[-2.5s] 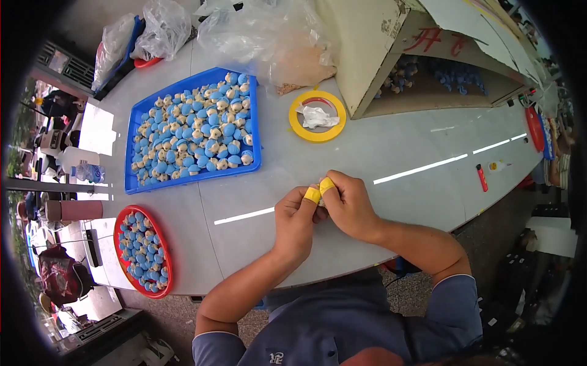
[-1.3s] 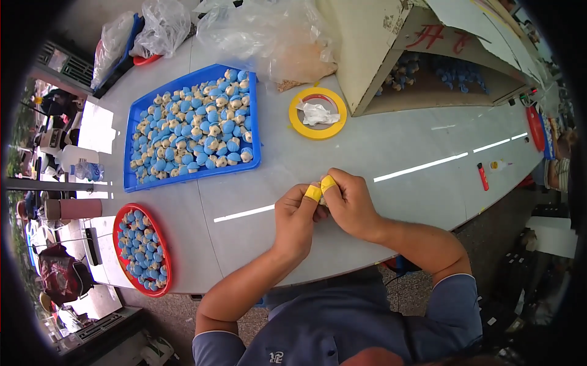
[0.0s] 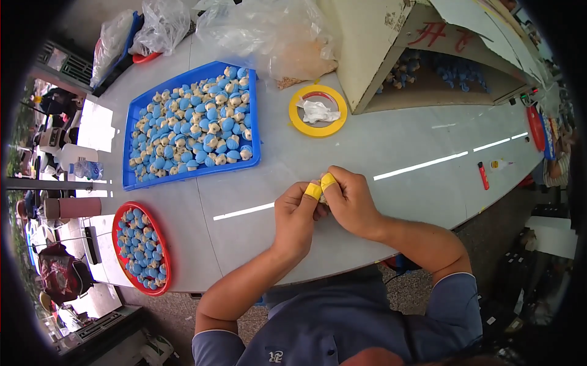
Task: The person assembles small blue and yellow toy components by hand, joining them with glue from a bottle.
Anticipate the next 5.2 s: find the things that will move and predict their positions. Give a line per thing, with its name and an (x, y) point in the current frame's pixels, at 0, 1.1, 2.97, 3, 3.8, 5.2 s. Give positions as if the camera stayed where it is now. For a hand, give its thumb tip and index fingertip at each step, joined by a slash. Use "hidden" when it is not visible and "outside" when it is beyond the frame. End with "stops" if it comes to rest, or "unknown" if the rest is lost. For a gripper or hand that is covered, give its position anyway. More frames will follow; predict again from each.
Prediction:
blue and cream toy head: (322, 196) (318, 176) (338, 183) (338, 183) (340, 183) (337, 187)
left hand: (315, 186)/(325, 189) (309, 175)/(310, 166) (332, 188)/(334, 181) (331, 188)/(334, 182) (332, 186)/(335, 181) (330, 191)/(333, 186)

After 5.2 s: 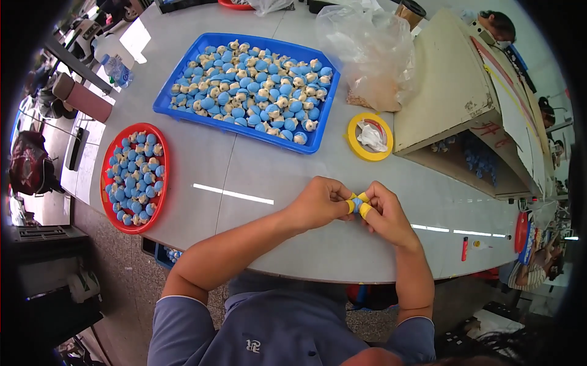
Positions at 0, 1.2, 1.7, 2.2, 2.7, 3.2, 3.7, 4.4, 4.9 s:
blue and cream toy head: (357, 205) (356, 204) (357, 203) (357, 203) (358, 202) (360, 197) (360, 193) (356, 198) (359, 200)
left hand: (351, 206)/(353, 203) (352, 205)/(353, 201) (352, 203)/(354, 201) (352, 204)/(353, 200) (352, 202)/(354, 198) (351, 195)/(355, 192) (351, 187)/(354, 190) (350, 184)/(356, 192) (356, 190)/(361, 195)

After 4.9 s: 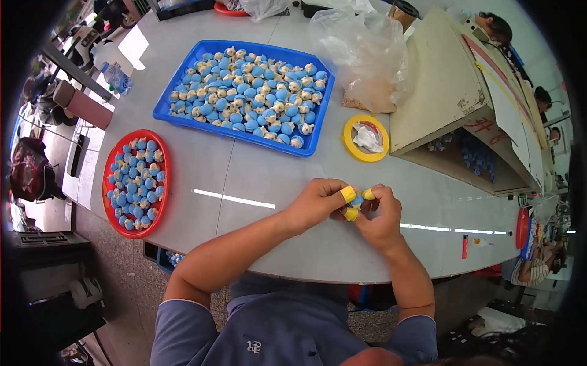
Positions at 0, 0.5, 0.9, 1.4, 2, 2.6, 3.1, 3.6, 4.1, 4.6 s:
blue and cream toy head: (356, 200) (302, 165) hidden hidden hidden hidden hidden hidden hidden hidden
blue and cream toy head: hidden hidden hidden hidden (438, 149) (346, 195) (339, 194) (340, 196) (346, 203) (348, 211)
small white glue bottle: (480, 242) (480, 242) (480, 242) (480, 242) (480, 242) (480, 242) (480, 242) (474, 238) (404, 216) (384, 225)
left hand: (353, 191)/(358, 196) (311, 168)/(305, 155) (147, 162)/(130, 143) (337, 185)/(334, 184) (344, 191)/(344, 185) (343, 202)/(344, 193) (340, 194)/(342, 187) (338, 197)/(340, 187) (344, 203)/(348, 197) (346, 213)/(353, 205)
right hand: (347, 210)/(368, 195) (365, 189)/(378, 180) (362, 183)/(373, 178) (428, 163)/(434, 155) (439, 150)/(443, 143) (356, 209)/(356, 186) (405, 212)/(422, 196) (470, 234)/(477, 240) (400, 219)/(410, 203) (377, 222)/(388, 213)

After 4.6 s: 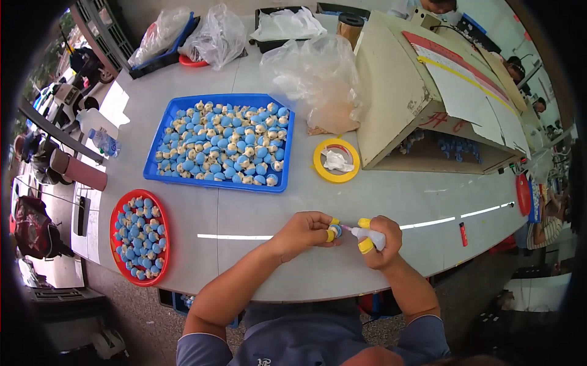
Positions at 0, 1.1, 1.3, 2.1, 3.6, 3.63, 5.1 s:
small white glue bottle: (369, 237) (366, 239) (365, 241) (365, 244) (381, 237) (383, 235) (482, 227)
right hand: (361, 236)/(369, 226) (356, 238)/(362, 229) (356, 241)/(362, 232) (354, 244)/(361, 235) (368, 236)/(378, 228) (370, 235)/(381, 227) (482, 239)/(491, 240)

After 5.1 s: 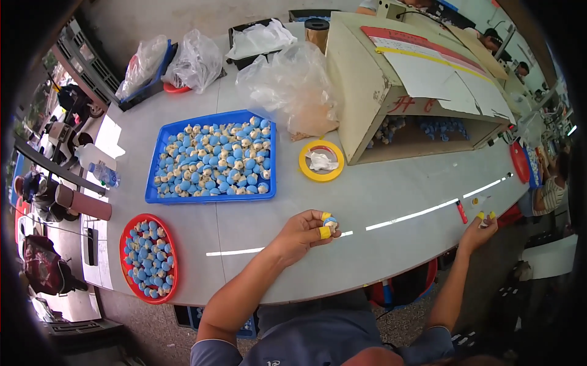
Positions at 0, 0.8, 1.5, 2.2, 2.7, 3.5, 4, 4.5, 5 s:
right hand: (481, 212)/(491, 211) (432, 142)/(433, 131) (348, 219)/(341, 214) (346, 217)/(346, 206) (347, 222)/(343, 210) stops

